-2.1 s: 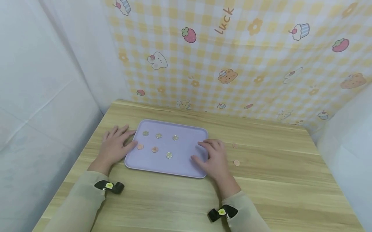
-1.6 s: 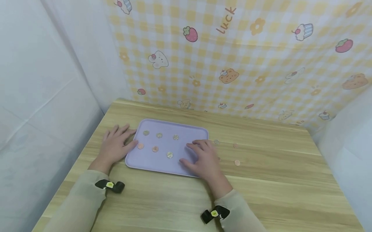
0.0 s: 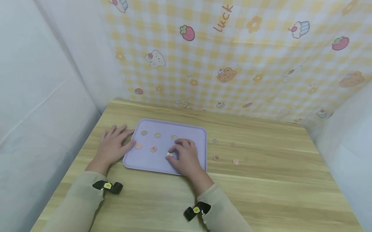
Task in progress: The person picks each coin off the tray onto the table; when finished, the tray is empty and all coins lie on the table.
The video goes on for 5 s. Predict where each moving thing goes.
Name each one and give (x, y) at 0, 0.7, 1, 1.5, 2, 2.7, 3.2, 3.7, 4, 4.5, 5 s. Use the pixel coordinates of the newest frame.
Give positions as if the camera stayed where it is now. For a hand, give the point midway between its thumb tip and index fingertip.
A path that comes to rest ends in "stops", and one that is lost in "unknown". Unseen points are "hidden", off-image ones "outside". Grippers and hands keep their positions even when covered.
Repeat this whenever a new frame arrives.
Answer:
silver coin: (169, 155) (169, 155) (169, 155) (170, 153) (171, 152) (178, 155) (199, 156) (223, 159) (240, 159) (256, 161) (254, 162)
right hand: (166, 156) (161, 159) (163, 157) (165, 153) (165, 153) (173, 156) (193, 157) (219, 161) (235, 161) (252, 161) (252, 163)

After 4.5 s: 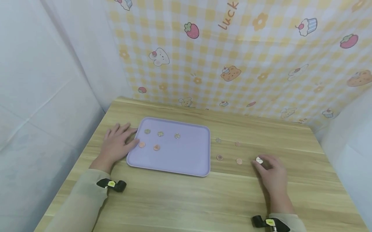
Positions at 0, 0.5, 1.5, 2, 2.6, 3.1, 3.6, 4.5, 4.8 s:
right hand: (255, 161) (256, 162) (256, 163) (256, 162) (243, 152) (216, 143) (193, 142) (173, 139) (174, 142)

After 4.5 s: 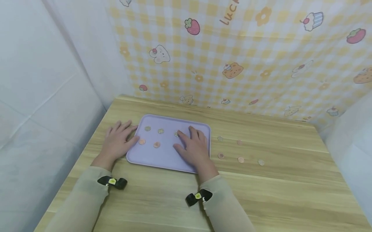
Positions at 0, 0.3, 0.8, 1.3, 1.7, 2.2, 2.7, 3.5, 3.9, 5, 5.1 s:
silver coin: (177, 134) (180, 137) (180, 143) (178, 143) (178, 143) (179, 141) (178, 142) (185, 140) (209, 132) hidden hidden
right hand: (174, 138) (175, 141) (176, 144) (175, 144) (173, 143) (175, 140) (173, 142) (181, 140) (205, 132) (259, 143) (258, 143)

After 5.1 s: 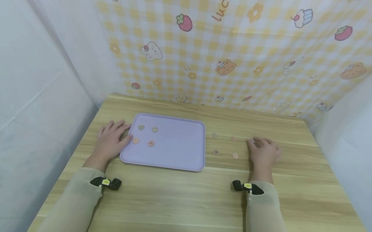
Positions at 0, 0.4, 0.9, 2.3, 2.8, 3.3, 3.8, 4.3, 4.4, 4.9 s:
copper coin: (151, 144) (151, 144) (151, 144) (151, 144) (151, 144) (151, 144) (151, 144) (150, 151) stops
right hand: (251, 139) (250, 139) (249, 139) (218, 129) (194, 132) (163, 144) (149, 148) (147, 152) (146, 153) (147, 154)

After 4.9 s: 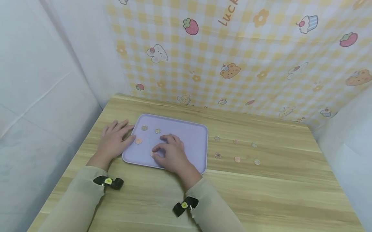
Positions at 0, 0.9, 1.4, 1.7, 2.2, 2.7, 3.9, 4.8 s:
copper coin: (153, 154) (154, 154) (154, 153) (155, 152) (154, 152) (155, 152) (185, 144) (219, 145)
right hand: (150, 155) (149, 157) (148, 155) (149, 152) (149, 153) (149, 154) (179, 144) (215, 145)

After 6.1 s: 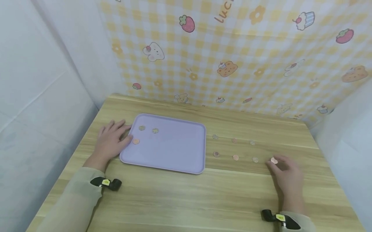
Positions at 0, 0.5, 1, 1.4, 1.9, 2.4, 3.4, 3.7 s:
right hand: (270, 160) (272, 163) (273, 162) (273, 162) (273, 161) (273, 159) (243, 144) (227, 139)

